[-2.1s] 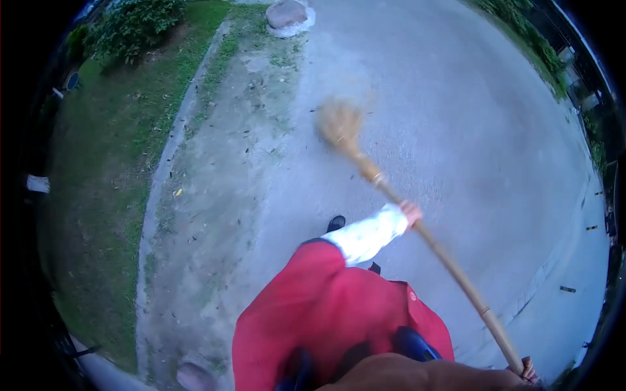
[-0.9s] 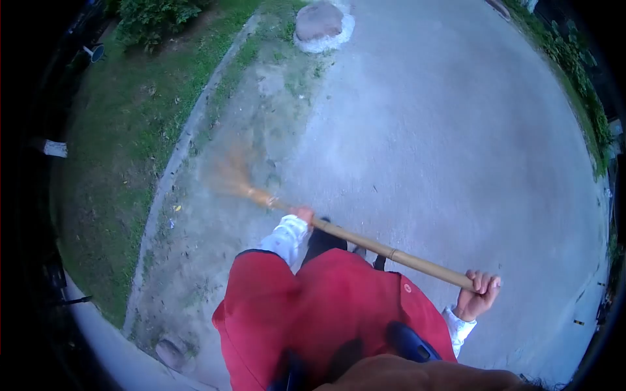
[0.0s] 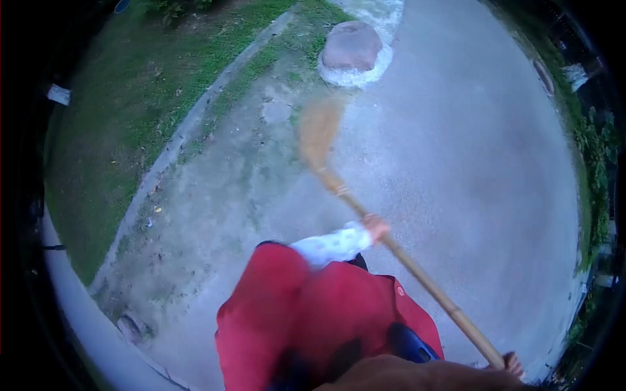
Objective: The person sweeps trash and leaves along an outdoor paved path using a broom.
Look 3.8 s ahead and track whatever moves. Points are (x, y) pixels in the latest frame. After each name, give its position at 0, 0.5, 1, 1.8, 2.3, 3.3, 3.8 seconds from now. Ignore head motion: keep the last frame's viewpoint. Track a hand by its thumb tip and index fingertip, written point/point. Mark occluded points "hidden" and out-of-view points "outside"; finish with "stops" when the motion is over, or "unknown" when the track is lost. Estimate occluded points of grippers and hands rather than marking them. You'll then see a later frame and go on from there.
bamboo straw broom: (386, 239) (357, 168) (307, 136) (270, 66) (167, 155) (221, 187) (136, 187)
left hand: (376, 237)/(380, 234) (355, 178)/(357, 171) (315, 158)/(315, 154) (288, 79)/(288, 74) (183, 170)/(183, 165) (293, 200)/(294, 204) (153, 185)/(150, 185)
right hand: (524, 366)/(511, 374) (554, 242)/(548, 250) (510, 90)/(509, 103) (453, 13)/(459, 30) (240, 38)/(244, 48) (116, 151)/(118, 149) (119, 45)/(125, 44)

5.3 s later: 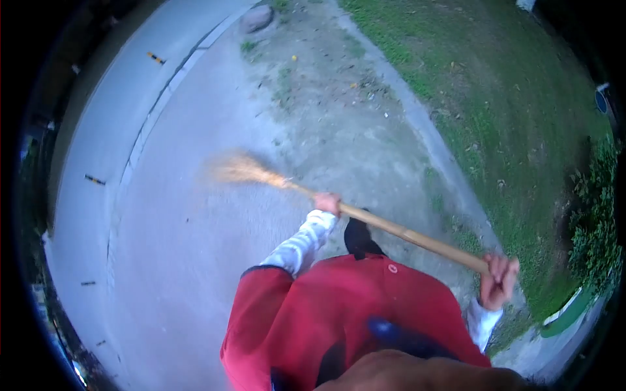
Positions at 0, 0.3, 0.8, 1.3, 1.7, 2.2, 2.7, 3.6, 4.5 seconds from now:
bamboo straw broom: (352, 211) (432, 128) (301, 120) (318, 64) (273, 119) (193, 186) (243, 107) (163, 125) (293, 2)
left hand: (340, 208)/(339, 203) (422, 136)/(424, 133) (278, 141)/(278, 136) (334, 88)/(337, 87) (280, 130)/(281, 127) (204, 213)/(205, 209) (267, 123)/(270, 119) (167, 158)/(166, 155) (300, 14)/(303, 12)
right hand: (512, 273)/(509, 272) (561, 266)/(554, 270) (421, 125)/(425, 129) (300, 122)/(307, 145) (442, 255)/(433, 264) (235, 104)/(242, 106) (242, 155)/(255, 171) (179, 70)/(183, 65) outside

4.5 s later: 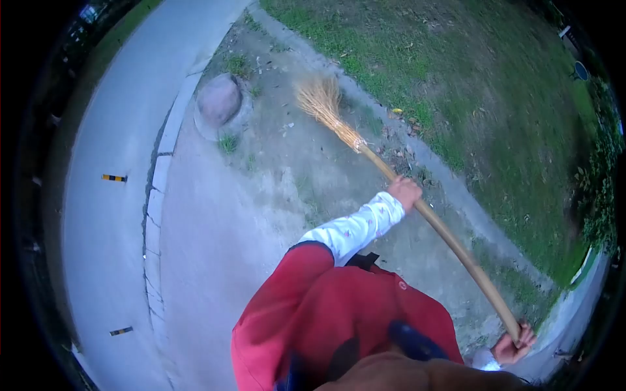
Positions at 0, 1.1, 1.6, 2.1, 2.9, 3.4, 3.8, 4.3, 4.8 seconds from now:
bamboo straw broom: (416, 199) (273, 89) (215, 103) (202, 151) (248, 109) (295, 42) (292, 25) (277, 13) outside
left hand: (410, 201)/(413, 196) (272, 104)/(277, 100) (246, 116)/(246, 114) (202, 177)/(204, 179) (223, 120)/(224, 119) (311, 45)/(312, 45) (293, 32)/(293, 32) (280, 33)/(282, 32) outside
right hand: (527, 346)/(525, 345) (290, 105)/(297, 109) (88, 234)/(93, 234) (49, 132)/(55, 127) (80, 158)/(81, 157) (210, 116)/(209, 111) (177, 116)/(176, 120) outside/(269, 5) outside

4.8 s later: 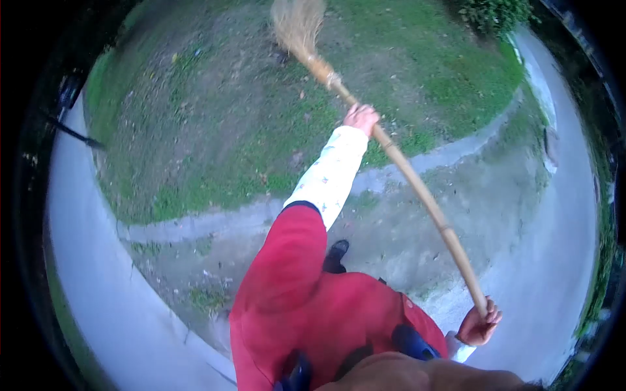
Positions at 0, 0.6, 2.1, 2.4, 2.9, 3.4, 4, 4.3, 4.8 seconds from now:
bamboo straw broom: (386, 143) (340, 289) (251, 192) (336, 263) (451, 260) (490, 221) (524, 276) (532, 217) (547, 233)
left hand: (374, 123)/(376, 121) (314, 289)/(311, 286) (254, 187)/(255, 184) (291, 252)/(291, 249) (425, 240)/(426, 239) (482, 215)/(486, 212) (473, 289)/(472, 287) (506, 207)/(507, 206) (531, 239)/(531, 237)
right hand: (497, 325)/(492, 325) (499, 257)/(496, 258) (483, 308)/(482, 310) (525, 290)/(524, 290) (532, 373)/(530, 372) (558, 312)/(554, 316) (588, 244)/(587, 245) (588, 259)/(586, 263) (600, 233)/(599, 235)

